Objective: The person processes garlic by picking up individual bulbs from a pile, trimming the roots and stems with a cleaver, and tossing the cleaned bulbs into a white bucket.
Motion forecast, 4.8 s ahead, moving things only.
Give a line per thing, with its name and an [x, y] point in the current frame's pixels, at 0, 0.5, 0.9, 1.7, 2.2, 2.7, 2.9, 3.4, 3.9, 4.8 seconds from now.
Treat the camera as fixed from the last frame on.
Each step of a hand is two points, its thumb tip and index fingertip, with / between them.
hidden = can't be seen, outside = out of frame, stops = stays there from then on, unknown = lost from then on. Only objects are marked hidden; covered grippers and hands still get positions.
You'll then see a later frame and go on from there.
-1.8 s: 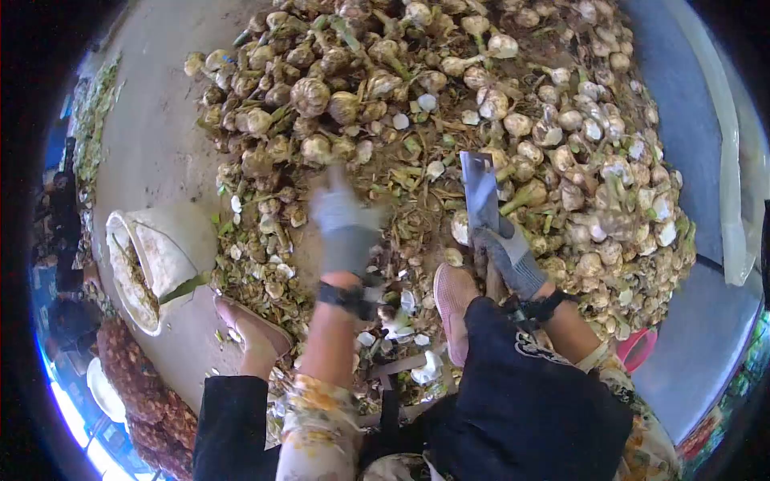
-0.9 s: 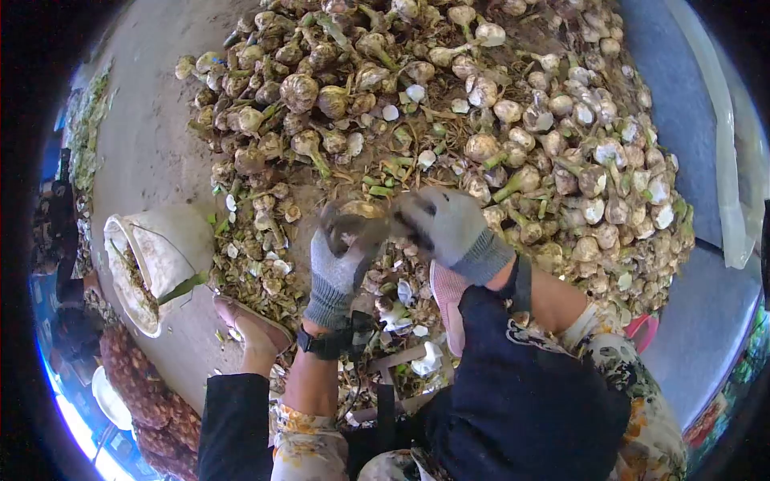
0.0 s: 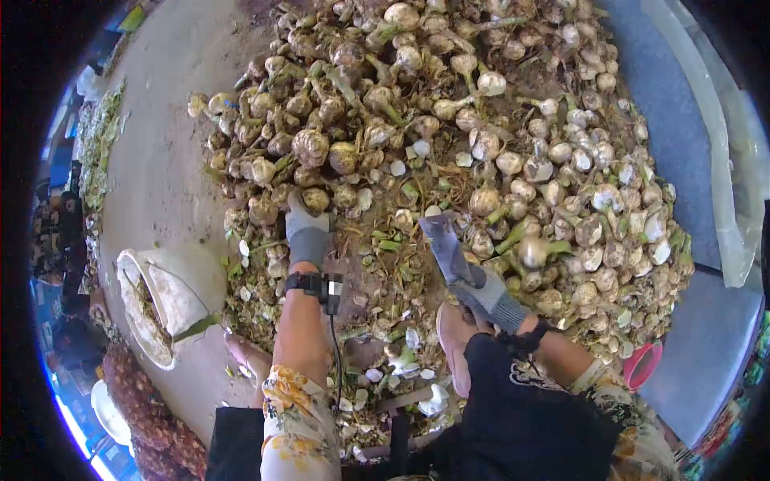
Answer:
steel cleaver: [445, 249] [354, 289] [438, 238] [450, 244] [370, 290] [431, 220] [454, 238] [408, 198] [396, 278] [448, 220]
garlic bulb with green stem: [533, 250] [520, 232] stops
garlic bulb with green stem: [314, 200] [352, 268] [360, 274] hidden hidden hidden hidden hidden hidden hidden
garlic bulb: [344, 196] [344, 196] [344, 196] [351, 210] [374, 273] [490, 260] hidden hidden hidden hidden
garlic bulb: [262, 209] [262, 209] [262, 209] [262, 209] [262, 209] [262, 209] [258, 211] [369, 260] [375, 273] [361, 278]
left hand: [324, 213]/[296, 192] [376, 288]/[342, 250] [376, 292]/[346, 261] [358, 225]/[341, 198] [378, 295]/[361, 264] [417, 272]/[389, 227] [282, 216]/[247, 208] [381, 270]/[356, 244] [400, 292]/[376, 251] [392, 293]/[356, 254]
right hand: [456, 281]/[457, 269] [410, 289]/[397, 270] [454, 269]/[459, 249] [455, 278]/[457, 260] [424, 300]/[412, 271] [446, 277]/[447, 259] [457, 274]/[461, 261] [404, 252]/[407, 233] [429, 284]/[424, 256] [454, 265]/[463, 242]

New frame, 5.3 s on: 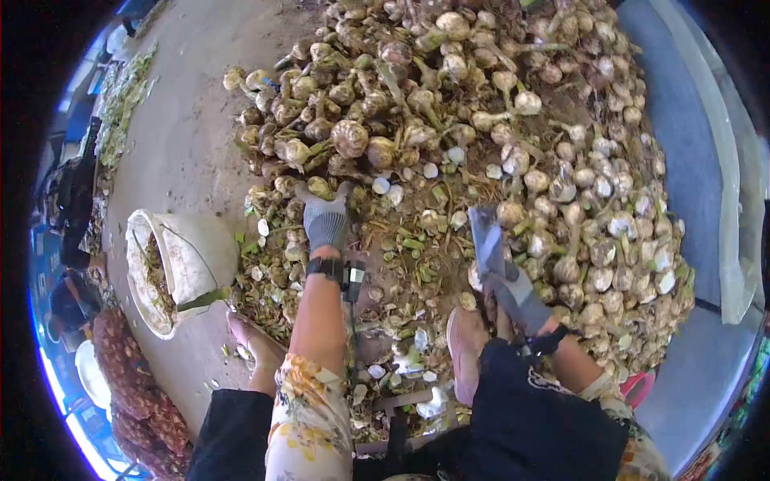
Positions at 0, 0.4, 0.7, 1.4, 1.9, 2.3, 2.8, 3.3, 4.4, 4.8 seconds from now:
steel cleaver: [487, 247] [407, 244] [393, 276] [435, 258] [457, 249] [361, 283] [447, 230] [477, 239] [453, 224] [490, 235]
garlic bulb: [319, 189] [371, 231] [393, 259] [449, 262] hidden hidden hidden hidden hidden hidden
garlic bulb: [295, 210] [295, 210] [295, 210] [295, 210] [306, 208] [365, 257] [375, 260] hidden hidden hidden
small garlic bulb: hidden [301, 238] [301, 238] [301, 238] [301, 238] [301, 238] [301, 238] [297, 233] [381, 263] hidden
left hand: [342, 189]/[299, 187] [372, 252]/[351, 212] [410, 288]/[377, 243] [462, 275]/[430, 225] [318, 220]/[290, 202] [382, 289]/[348, 234] [395, 278]/[369, 243] [317, 235]/[288, 222] [403, 272]/[380, 238] [398, 169]/[381, 125]
right hand: [484, 278]/[484, 275] [442, 269]/[445, 245] [444, 288]/[436, 263] [452, 283]/[456, 265] [460, 280]/[463, 268] [415, 287]/[406, 260] [459, 267]/[465, 244] [473, 276]/[472, 269] [453, 279]/[458, 256] [491, 275]/[488, 269]

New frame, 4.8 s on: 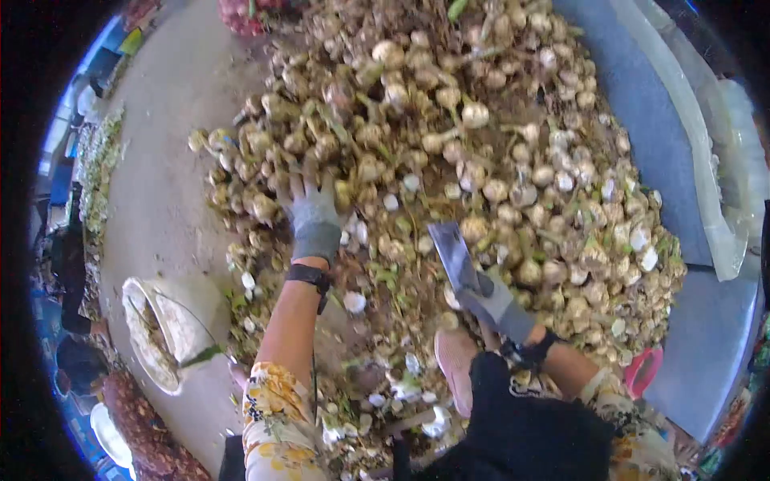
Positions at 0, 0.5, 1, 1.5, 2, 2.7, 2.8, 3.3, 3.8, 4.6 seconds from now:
steel cleaver: [452, 256] [428, 218] [372, 305] hidden hidden [448, 245] [426, 263] hidden hidden [429, 225]
yellowish garlic bulb: [342, 192] [375, 261] [365, 280] [415, 325] [581, 261] hidden hidden hidden hidden hidden
garlic bulb: hidden hidden hidden hidden hidden [426, 230] [417, 239] [407, 308] [532, 275] hidden
large ribbed garlic bulb: [311, 189] [311, 189] [311, 189] [311, 189] [311, 189] [311, 189] [311, 189] [311, 189] [311, 189] [372, 260]
left hand: [355, 210]/[331, 172] [385, 284]/[357, 256] [391, 314]/[357, 275] [406, 316]/[397, 291] [519, 226]/[486, 169] [446, 257]/[419, 216] [436, 277]/[404, 230] [418, 310]/[403, 272] [444, 264]/[404, 191] [389, 282]/[357, 239]
right hand: [459, 294]/[458, 288] [412, 263]/[410, 249] [427, 307]/[415, 282] [456, 277]/[458, 255] [473, 305]/[466, 301] [485, 270]/[488, 244] [473, 278]/[472, 252] [455, 265]/[459, 250] [427, 304]/[429, 297] [412, 273]/[411, 261]

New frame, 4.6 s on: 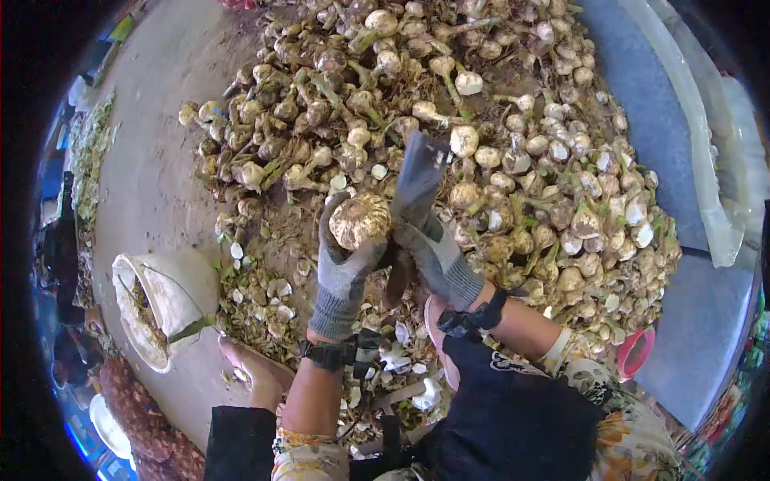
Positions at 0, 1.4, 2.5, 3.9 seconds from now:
steel cleaver: [419, 183] [419, 180] [326, 254] [401, 211]
large ribbed garlic bulb: [360, 220] [322, 240] hidden hidden
garlic bulb: [321, 156] [321, 156] [311, 238] hidden
garlic bulb: hidden hidden [311, 167] [322, 178]
left hand: [376, 239]/[344, 197] [333, 256]/[309, 225] [334, 258]/[310, 223] [323, 191]/[311, 165]
right hand: [400, 231]/[399, 220] [417, 231]/[419, 214] [376, 263]/[364, 230] [412, 248]/[415, 236]

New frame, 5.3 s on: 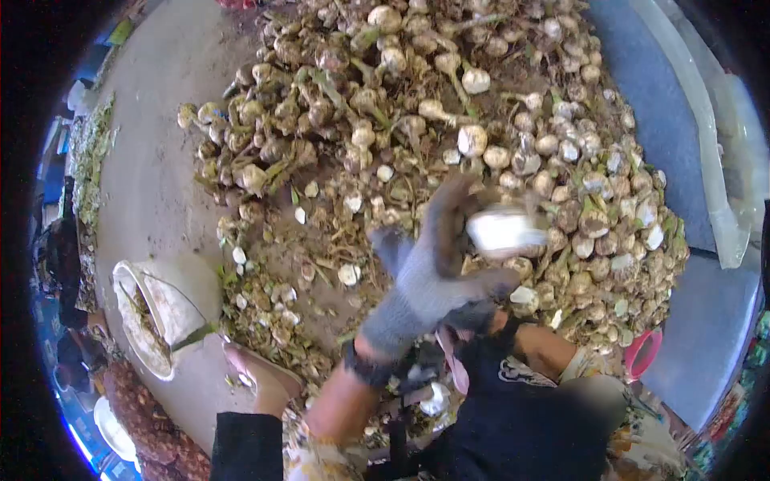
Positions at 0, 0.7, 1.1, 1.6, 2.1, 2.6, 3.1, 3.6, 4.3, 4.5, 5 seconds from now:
steel cleaver: [391, 250] [384, 207] [362, 267] [654, 164] [404, 210] [437, 213] [462, 216] [492, 190] [448, 121] [400, 141] [320, 240]
small pale garlic bulb: [363, 136] [356, 203] [362, 243] [510, 236] hidden hidden hidden hidden hidden hidden hidden
garlic bulb: [359, 158] [359, 158] [359, 158] [363, 175] [370, 200] [403, 281] [583, 235] hidden hidden hidden hidden
left hand: [474, 250]/[436, 177] [361, 223]/[346, 187] [389, 263]/[363, 227] [390, 182]/[385, 145] [386, 225]/[366, 188] [410, 286]/[390, 235] [423, 232]/[389, 184] [380, 152]/[370, 130] [363, 158]/[336, 142] [364, 182]/[347, 157] [304, 314]/[293, 302]
right hand: [421, 271]/[418, 250] [430, 236]/[432, 206] [422, 272]/[410, 241] [584, 199]/[591, 185] [442, 240]/[441, 208] [453, 225]/[456, 201] [462, 262]/[459, 259] [483, 231]/[480, 238] [435, 160]/[432, 167] [395, 171]/[401, 171] [355, 274]/[348, 273]

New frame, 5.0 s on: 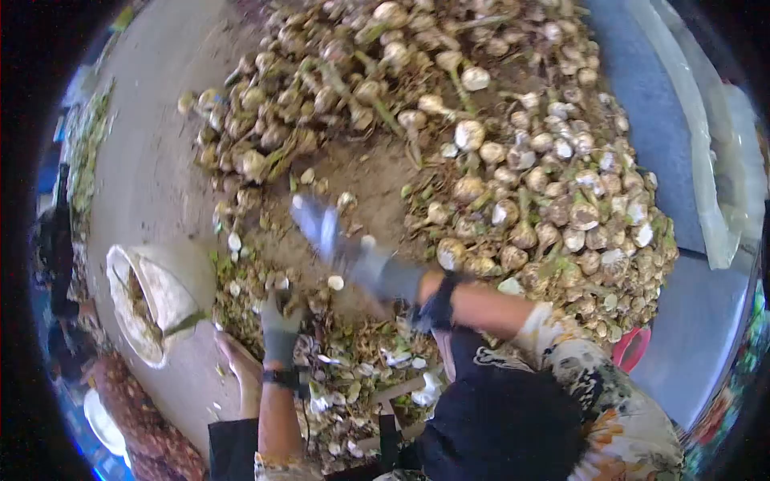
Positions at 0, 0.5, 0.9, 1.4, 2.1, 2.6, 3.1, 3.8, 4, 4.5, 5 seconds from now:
steel cleaver: [318, 226] [388, 92] [439, 114] [431, 180] [345, 263] [360, 251] [400, 164] [488, 198] [475, 200] [414, 207] [379, 202]
garlic bulb with stem: hidden hidden [303, 202] [343, 194] [350, 226] [350, 260] [329, 238] hidden hidden hidden hidden
garlic bulb with stem: hidden hidden hidden hidden hidden hidden hidden hidden hidden [299, 264] [281, 255]
left hand: [299, 301]/[289, 288] [350, 250]/[339, 229] [115, 298]/[101, 287] [357, 204]/[325, 182] [375, 255]/[341, 214] [379, 265]/[350, 234] [352, 245]/[319, 215] [412, 142]/[411, 122] [344, 175]/[349, 149] [266, 276]/[251, 275] [279, 263]/[281, 250]
right hand: [352, 261]/[344, 260] [383, 115]/[391, 120] [426, 145]/[427, 145] [427, 223]/[426, 230] [402, 262]/[387, 236] [406, 258]/[393, 231] [416, 215]/[427, 195] [476, 231]/[473, 233] [462, 238]/[459, 240] [407, 266]/[409, 255] [392, 244]/[394, 232]

